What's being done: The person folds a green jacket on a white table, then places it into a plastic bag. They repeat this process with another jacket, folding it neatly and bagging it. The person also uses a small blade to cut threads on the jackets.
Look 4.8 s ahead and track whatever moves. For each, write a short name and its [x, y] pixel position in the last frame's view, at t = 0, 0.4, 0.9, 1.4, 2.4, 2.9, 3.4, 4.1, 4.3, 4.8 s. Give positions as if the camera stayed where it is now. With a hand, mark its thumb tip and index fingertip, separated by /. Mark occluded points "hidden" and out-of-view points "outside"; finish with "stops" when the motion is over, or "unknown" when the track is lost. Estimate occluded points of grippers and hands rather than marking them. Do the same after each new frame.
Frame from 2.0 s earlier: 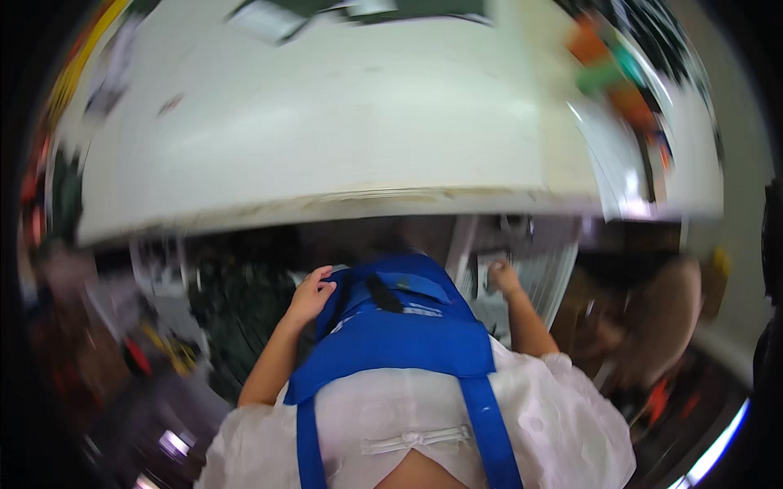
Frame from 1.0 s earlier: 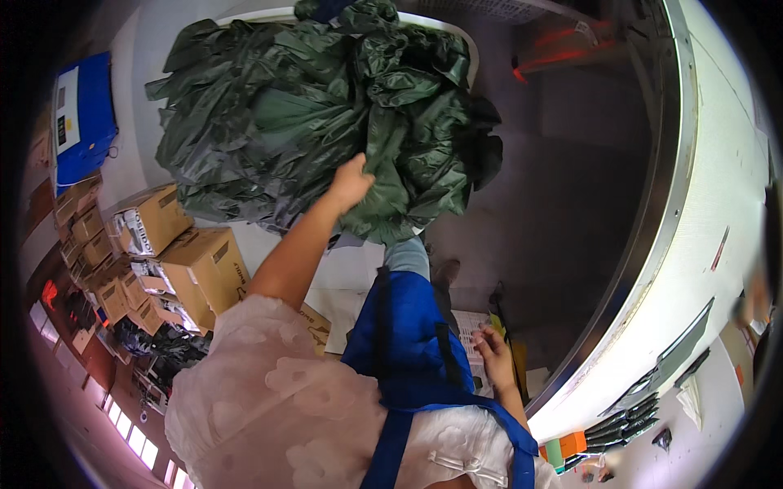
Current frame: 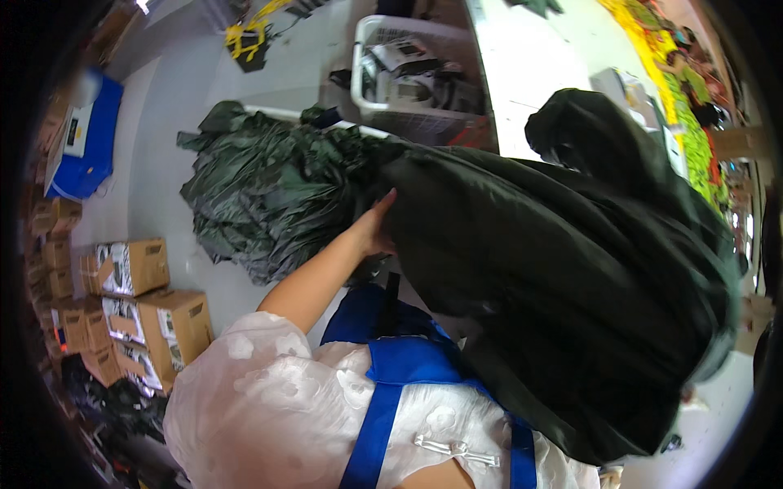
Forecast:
dark green hooded jacket: [563, 269] [667, 309] [688, 382] [620, 293] [620, 299] [585, 307] [594, 306] [600, 296] [614, 303] [607, 303]
left hand: [396, 191]/[395, 202] [695, 224]/[689, 212] [682, 284]/[680, 279] [576, 297]/[585, 269] [636, 218]/[641, 222] [613, 299]/[630, 288] [600, 263]/[609, 267] [562, 327]/[561, 329] [569, 332]/[569, 329] [562, 340]/[572, 324]
right hand: [594, 360]/[602, 334] [642, 444]/[654, 436] [651, 420]/[659, 415] [577, 336]/[595, 323] [614, 364]/[621, 360] [546, 399]/[544, 390] [548, 367]/[541, 356] [574, 377]/[589, 382] [579, 364]/[588, 353] [559, 368]/[576, 363]

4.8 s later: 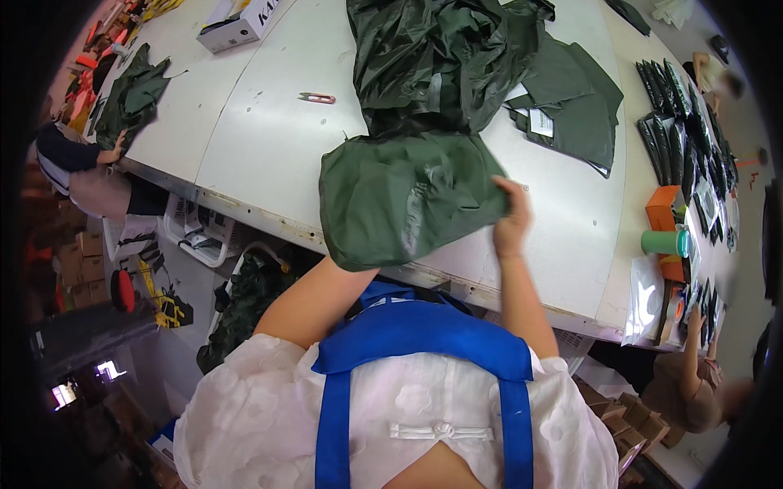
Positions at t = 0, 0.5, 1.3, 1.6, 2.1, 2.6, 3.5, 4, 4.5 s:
dark green hooded jacket: [422, 104] [446, 130] [452, 139] [452, 139] [454, 141] [448, 136] [444, 134] [448, 120] [450, 128]
left hand: [413, 217]/[414, 183] [375, 239]/[387, 230] [369, 219]/[364, 210] [375, 223]/[359, 211] [451, 251]/[462, 229] [421, 204]/[416, 166] [447, 252]/[460, 223] [427, 222]/[423, 194] [434, 267]/[447, 248]
right hand: [493, 207]/[496, 182] [549, 239]/[543, 234] [483, 282]/[478, 274] [434, 279]/[441, 233] [512, 235]/[534, 225] [454, 248]/[445, 221] [487, 228]/[470, 209] [465, 234]/[477, 236] [509, 197]/[514, 190]

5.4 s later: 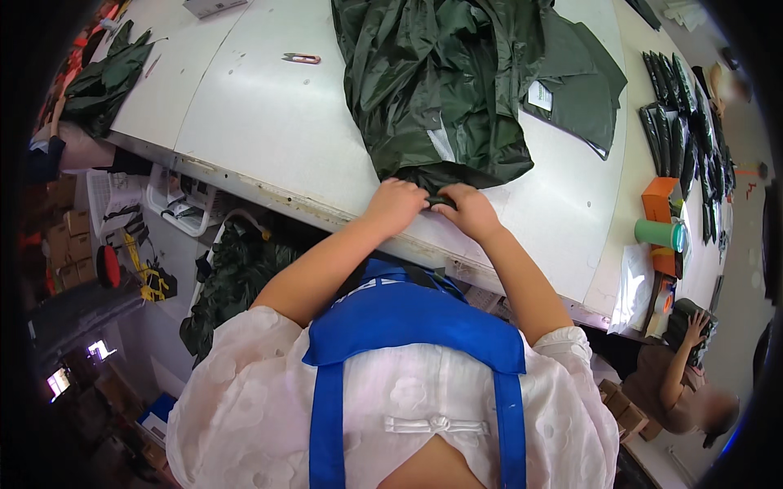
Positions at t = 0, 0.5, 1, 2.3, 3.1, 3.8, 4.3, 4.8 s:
left hand: [426, 207]/[425, 196] [413, 192]/[417, 182] [408, 177]/[414, 167] [380, 185]/[388, 173] [435, 189]/[438, 180] [468, 205]/[458, 197] [461, 201]/[455, 202] [388, 165]/[386, 165]
right hand: [440, 210]/[441, 196] [445, 191]/[451, 175] [445, 194]/[444, 178] [461, 193]/[450, 181] [448, 193]/[453, 177] [478, 192]/[473, 191] [477, 201]/[478, 189] [517, 215]/[522, 210]

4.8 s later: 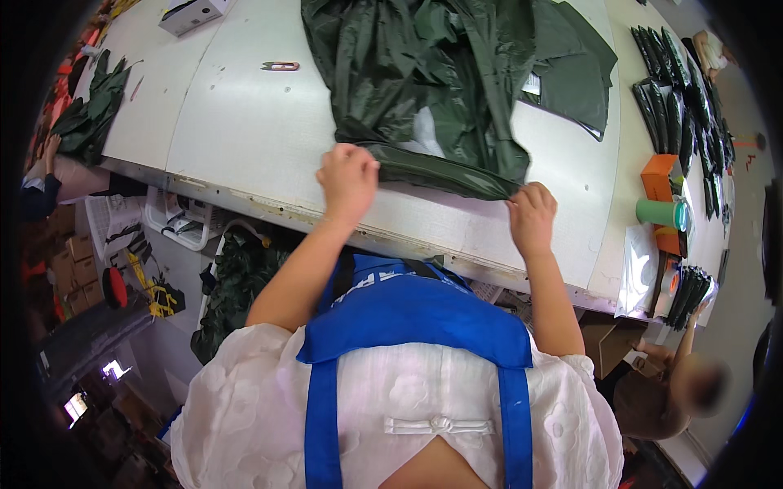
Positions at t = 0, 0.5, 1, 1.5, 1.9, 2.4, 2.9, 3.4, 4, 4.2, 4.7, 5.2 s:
dark green hooded jacket: [428, 86] [423, 86] [418, 99] [415, 94] [423, 116] [417, 123] [412, 122] [426, 104] [437, 80] [420, 70] [377, 65] [357, 68]
red thread snips: [280, 66] [280, 66] [286, 76] [409, 184] [454, 180] [436, 182] [425, 173] [446, 196] [605, 257] [518, 157] [368, 93] [383, 171]
left hand: [373, 166]/[371, 167] [368, 181]/[355, 164] [293, 74]/[286, 72] [392, 198]/[388, 180] [398, 176]/[390, 173] [392, 196]/[381, 192] [400, 204]/[398, 200] [434, 256]/[437, 248] [363, 72]/[352, 49] [370, 135]/[367, 107] [316, 194]/[330, 172] [278, 135]/[313, 120]
right hand: [510, 204]/[515, 199] [417, 205]/[418, 177] [450, 222]/[450, 213] [416, 188]/[407, 170] [455, 188]/[450, 172] [420, 185]/[432, 172] [422, 187]/[433, 169] [433, 211]/[445, 197] [599, 258]/[611, 241] [527, 149]/[517, 135] [364, 108]/[386, 119] [372, 158]/[380, 136]

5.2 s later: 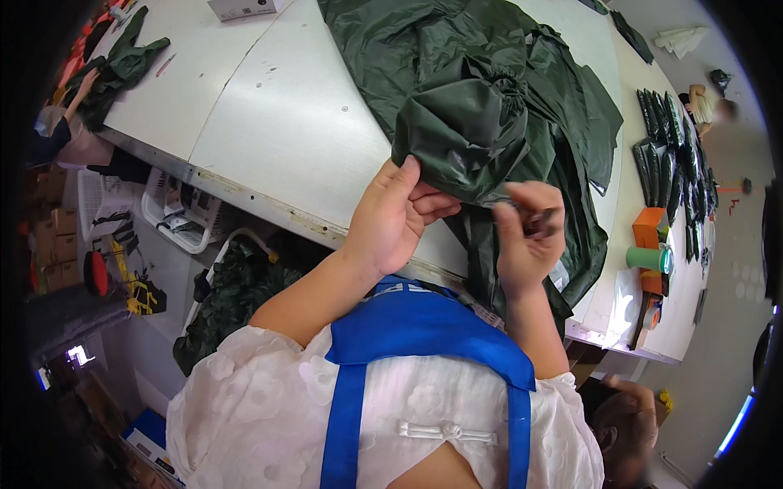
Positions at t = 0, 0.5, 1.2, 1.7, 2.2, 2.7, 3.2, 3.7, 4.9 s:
dark green hooded jacket: [483, 122] [485, 124] [488, 126] [489, 126] [490, 127] [490, 127] [485, 130] [473, 110] [486, 123]
red thread snips: [538, 222] [531, 193] [534, 190] [497, 207] [513, 205] [491, 238] [502, 215] [528, 213] [501, 226]
left hand: [406, 161]/[438, 157] [437, 173]/[456, 162] [441, 180]/[452, 159] [443, 185]/[451, 161] [439, 181]/[449, 161] [472, 234]/[477, 192] [473, 236]/[482, 209] [476, 240]/[466, 230] [471, 238]/[483, 221]
right hand: [493, 204]/[511, 190] [498, 191]/[491, 186] [518, 190]/[504, 183] [483, 222]/[500, 196] [501, 219]/[514, 196] [475, 221]/[488, 203] [494, 228]/[516, 205] [518, 230]/[531, 206] [490, 239]/[513, 217]

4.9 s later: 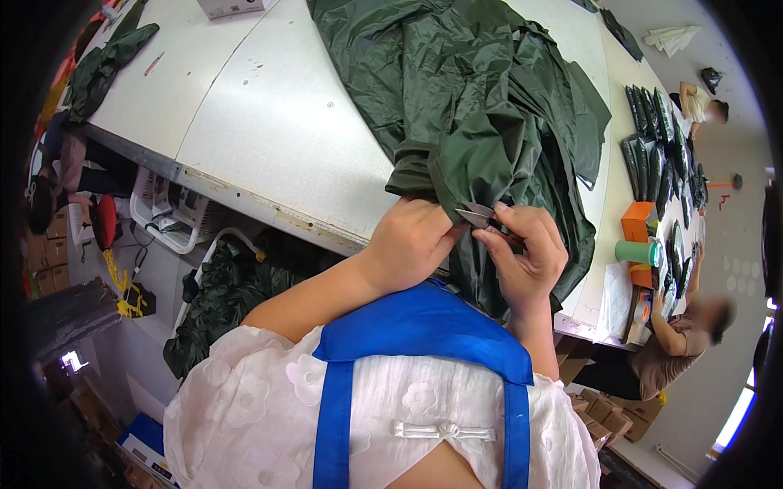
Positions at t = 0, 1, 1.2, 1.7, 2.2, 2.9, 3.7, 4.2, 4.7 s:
dark green hooded jacket: [471, 116] [463, 89] [462, 103] [471, 116] [474, 119] [470, 138] [439, 144] stops
red thread snips: [487, 219] [466, 200] [478, 191] [449, 233] [443, 263] [471, 245] [490, 197] [538, 197] [471, 162]
left hand: [456, 231]/[468, 214] [422, 249]/[425, 211] [418, 244]/[431, 211] [392, 199]/[385, 163] [390, 169]/[398, 158] [354, 177]/[366, 171] [301, 156]/[302, 139] [403, 156]/[396, 148] [413, 221]/[432, 210]
right hand: [476, 232]/[498, 210] [444, 219]/[439, 188] [441, 207]/[450, 193] [423, 232]/[423, 211] [433, 241]/[425, 219] [470, 246]/[462, 231] [484, 198]/[486, 188] [530, 193]/[534, 193] [453, 165]/[463, 152]

